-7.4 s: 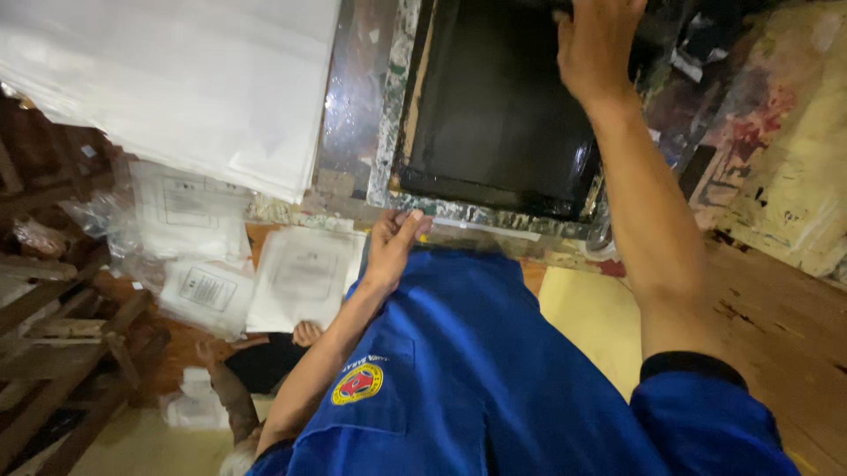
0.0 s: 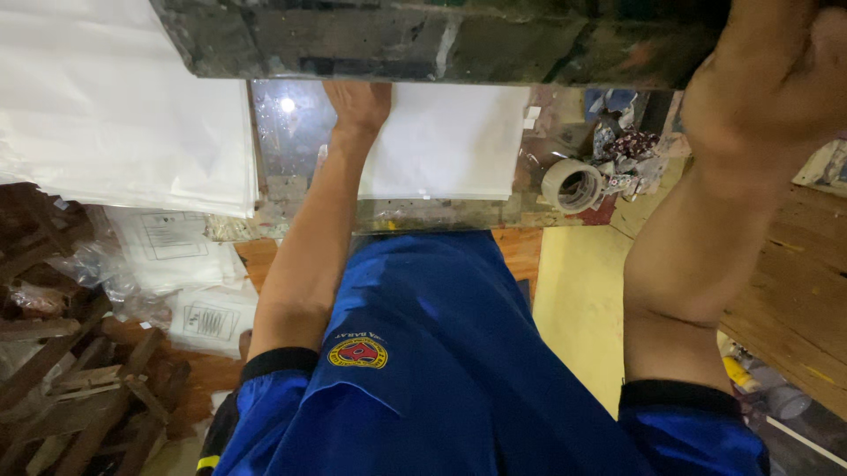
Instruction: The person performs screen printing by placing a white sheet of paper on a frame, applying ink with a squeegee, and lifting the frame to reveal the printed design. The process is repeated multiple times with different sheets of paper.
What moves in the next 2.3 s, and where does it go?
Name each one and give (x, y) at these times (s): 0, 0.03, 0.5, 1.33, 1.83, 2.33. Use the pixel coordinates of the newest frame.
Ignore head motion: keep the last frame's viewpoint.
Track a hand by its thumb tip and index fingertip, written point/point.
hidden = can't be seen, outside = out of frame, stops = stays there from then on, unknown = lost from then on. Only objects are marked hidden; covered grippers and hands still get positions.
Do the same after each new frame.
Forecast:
ink-stained screen printing frame: (457, 37) (456, 37) (486, 35) (453, 75) (450, 67) (442, 70)
dark squeegee: hidden hidden hidden (455, 136) (439, 44) (449, 26)
white sheet: (439, 132) (439, 132) (440, 150) hidden hidden hidden
left hand: (370, 61)/(375, 56) (371, 59)/(374, 54) (387, 57)/(373, 36) (370, 199)/(366, 206) (371, 195)/(367, 201) (366, 193)/(364, 197)
right hand: (789, 2)/(768, 21) (782, 15)/(756, 6) (733, 17)/outside (476, 158)/(472, 122) (462, 61)/(446, 26) (463, 61)/outside

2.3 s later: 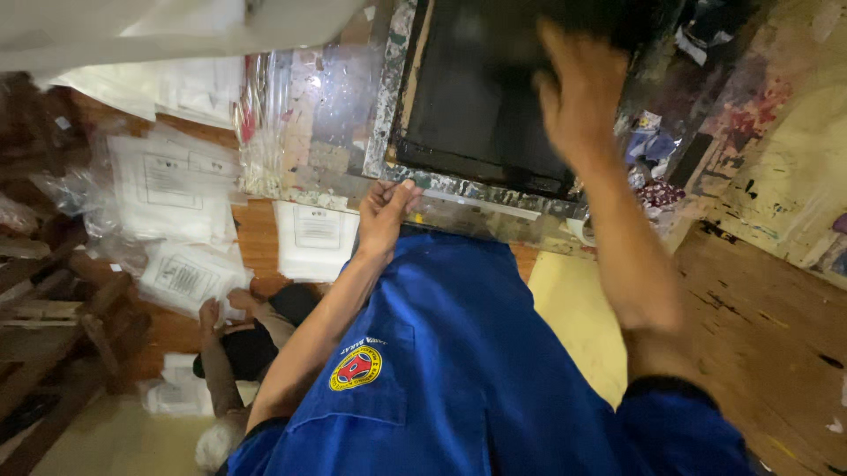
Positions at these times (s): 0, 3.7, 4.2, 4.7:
ink-stained screen printing frame: (510, 86) (594, 115) (608, 84) (633, 65)
dark squeegee: (536, 46) (698, 131) hidden hidden
white sheet: hidden (495, 202) (489, 150) (493, 173)
left hand: (408, 184)/(404, 188) (434, 212)/(416, 181) (519, 147)/(511, 103) (533, 169)/(479, 177)
right hand: (539, 82)/(546, 24) (749, 164)/(794, 148) outside (814, 99)/outside

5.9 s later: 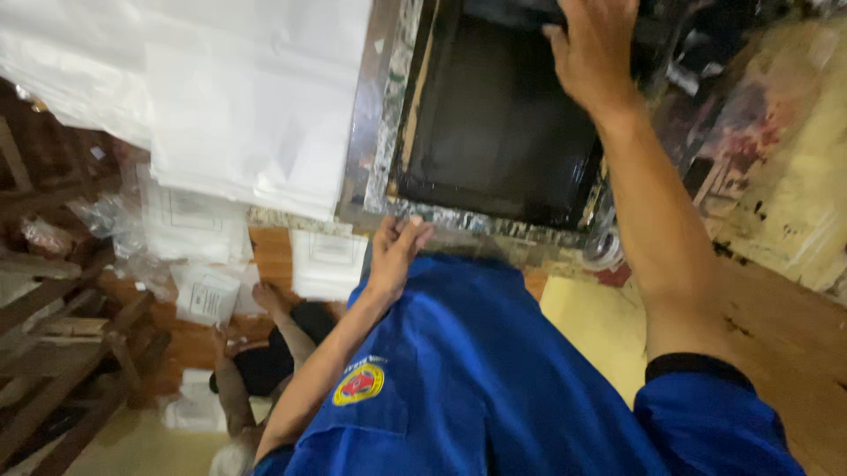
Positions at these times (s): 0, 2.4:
left hand: (418, 221)/(403, 234) (431, 195)/(419, 191)

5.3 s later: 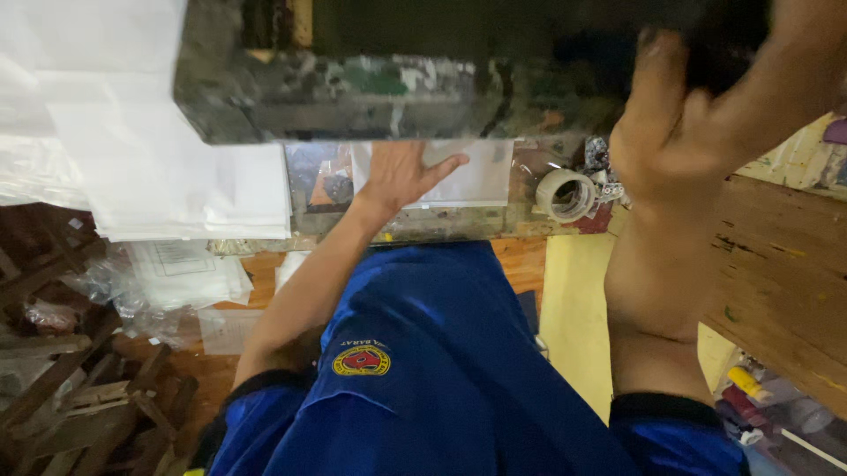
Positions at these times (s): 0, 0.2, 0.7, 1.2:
ink-stained screen printing frame: (463, 53) (447, 72) (440, 95) (432, 88)
dark squeegee: hidden (557, 72) (439, 158) (420, 148)
white sheet: (434, 169) (440, 193) hidden hidden
left hand: (460, 164)/(429, 157) (421, 202)/(388, 186) (363, 217)/(366, 217) (363, 201)/(361, 206)
right hand: (701, 23)/outside (630, 90)/(659, 41) (461, 173)/(451, 141) (427, 155)/(410, 132)

